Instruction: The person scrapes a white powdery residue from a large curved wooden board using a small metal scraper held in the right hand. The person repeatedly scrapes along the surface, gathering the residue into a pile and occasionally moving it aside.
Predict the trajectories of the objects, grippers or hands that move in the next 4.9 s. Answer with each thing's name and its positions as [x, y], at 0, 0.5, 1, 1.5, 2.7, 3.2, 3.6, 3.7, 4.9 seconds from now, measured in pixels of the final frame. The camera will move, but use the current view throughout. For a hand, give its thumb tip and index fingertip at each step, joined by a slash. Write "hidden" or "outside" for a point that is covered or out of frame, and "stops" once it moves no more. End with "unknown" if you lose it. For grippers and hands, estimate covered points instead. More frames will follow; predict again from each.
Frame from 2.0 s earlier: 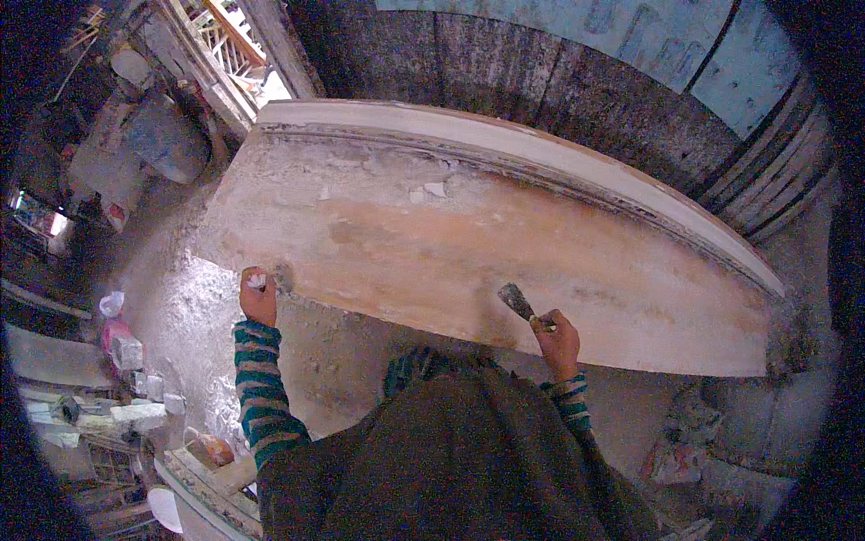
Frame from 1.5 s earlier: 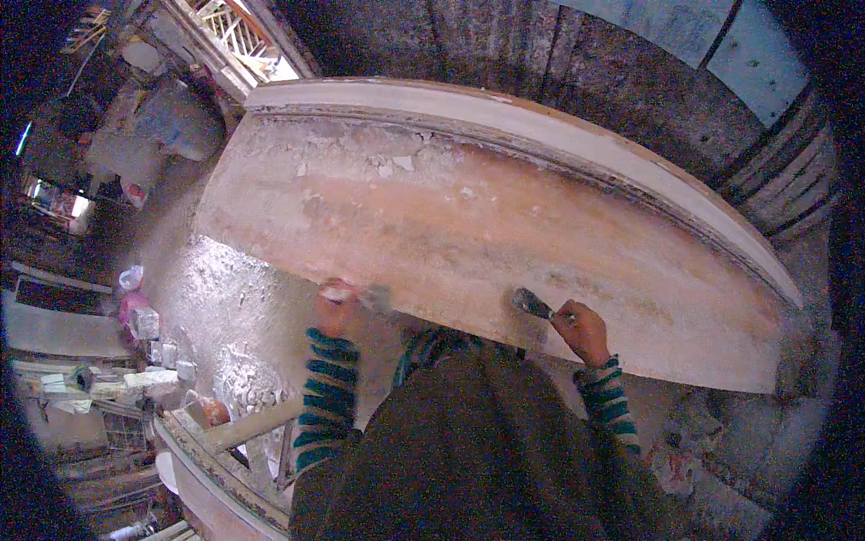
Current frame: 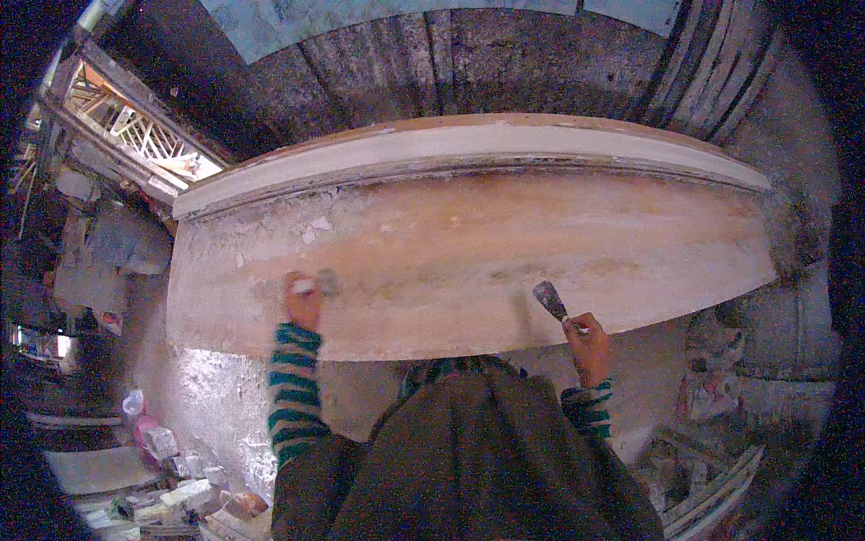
small metal scraper: [556, 306] [559, 310] [544, 295] [536, 293] [443, 248] [427, 239] [429, 244] [430, 248] [417, 240]
dusty brush with white handle: [316, 284] [407, 245] [396, 235] [357, 234] [268, 301] stops
left hand: [322, 283]/[312, 276] [404, 244]/[398, 240] [394, 239]/[384, 230] [353, 234]/[346, 229] [269, 302]/[262, 303] [265, 301]/[258, 301] stops
right hand: [569, 325]/[576, 327] [571, 326]/[580, 327] [559, 311]/[568, 313] [548, 308]/[557, 307] [453, 253]/[466, 252] [438, 249]/[451, 249] [439, 255]/[453, 257] [440, 257]/[453, 258] [427, 250]/[439, 248]

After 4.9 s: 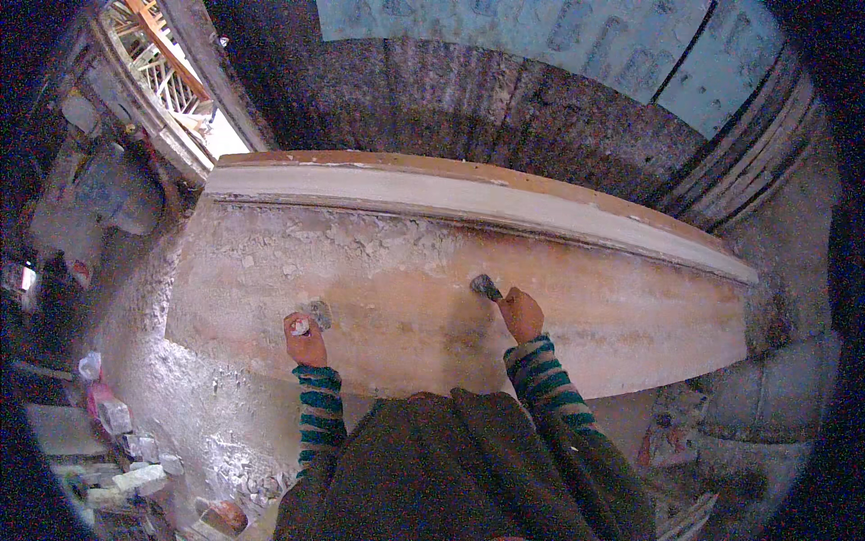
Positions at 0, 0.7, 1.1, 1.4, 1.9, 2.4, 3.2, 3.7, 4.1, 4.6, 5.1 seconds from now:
small metal scraper: [491, 291] [487, 287] [480, 290] [456, 281] [442, 270] [423, 263] [354, 253] [522, 290] [478, 281] [462, 249] [474, 261]
dusty brush with white handle: [309, 319] [312, 320] [312, 321] [314, 320] [314, 318] [314, 318] [320, 323] [464, 257] [286, 251] [271, 277] [265, 337]
left hand: [312, 319]/[301, 315] [315, 317]/[302, 315] [316, 319]/[304, 316] [316, 320]/[305, 315] [318, 318]/[307, 315] [318, 317]/[309, 317] [325, 318]/[314, 317] [458, 255]/[454, 251] [288, 249]/[278, 244] [268, 275]/[257, 277] [266, 341]/[254, 340]
right hand: [499, 303]/[510, 302] [497, 296]/[507, 296] [494, 300]/[504, 301] [468, 294]/[479, 294] [449, 277]/[461, 277] [431, 270]/[443, 269] [370, 256]/[378, 252] [534, 302]/[544, 305] [495, 292]/[504, 292] [474, 257]/[484, 252] [484, 268]/[494, 266]

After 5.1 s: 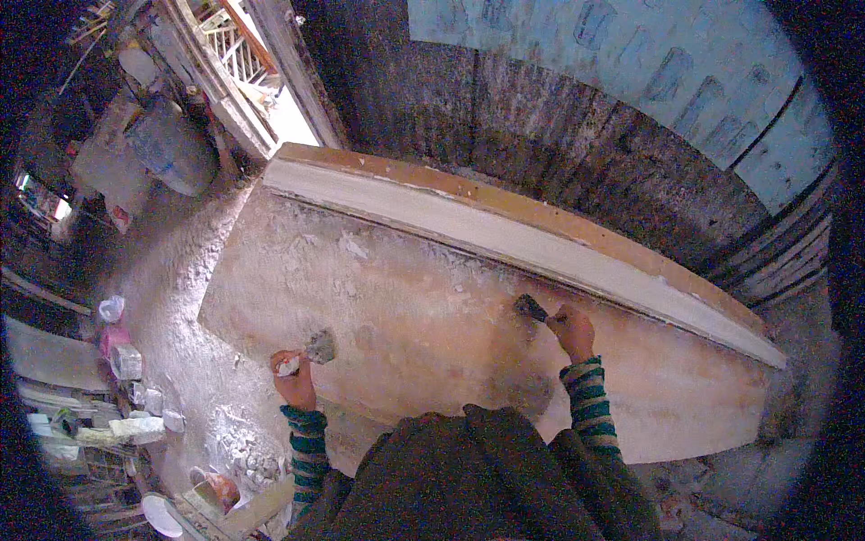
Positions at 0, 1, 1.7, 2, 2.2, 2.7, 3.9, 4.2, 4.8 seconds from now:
small metal scraper: [535, 311] [523, 311] [471, 277] [513, 303] [485, 283] [520, 322] [465, 305] [491, 316] [501, 314]
dusty brush with white handle: [308, 353] [349, 373] [348, 361] stops
left hand: [308, 356]/[296, 355] [346, 375]/[336, 372] [346, 361]/[336, 358] stops
right hand: [544, 320]/[553, 319] [535, 323]/[547, 325] [480, 286]/[493, 285] [524, 309]/[535, 307] [497, 294]/[507, 291] [532, 331]/[546, 330] [478, 311]/[491, 307] [502, 323]/[514, 320] [514, 320]/[526, 317]

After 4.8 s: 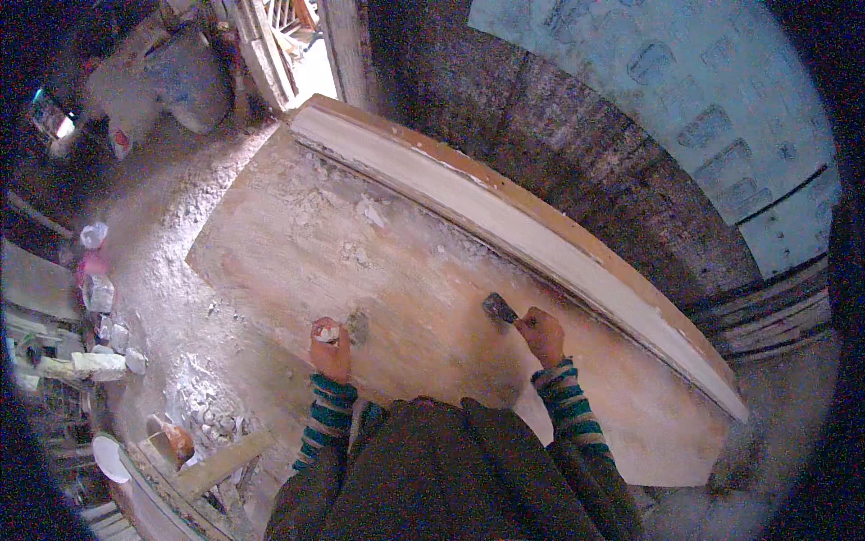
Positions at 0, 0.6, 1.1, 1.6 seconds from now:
small metal scraper: [503, 311] [485, 322] [455, 297] [445, 297]
right hand: [514, 320]/[526, 320] [497, 330]/[510, 329] [471, 307]/[482, 306] [460, 313]/[468, 310]

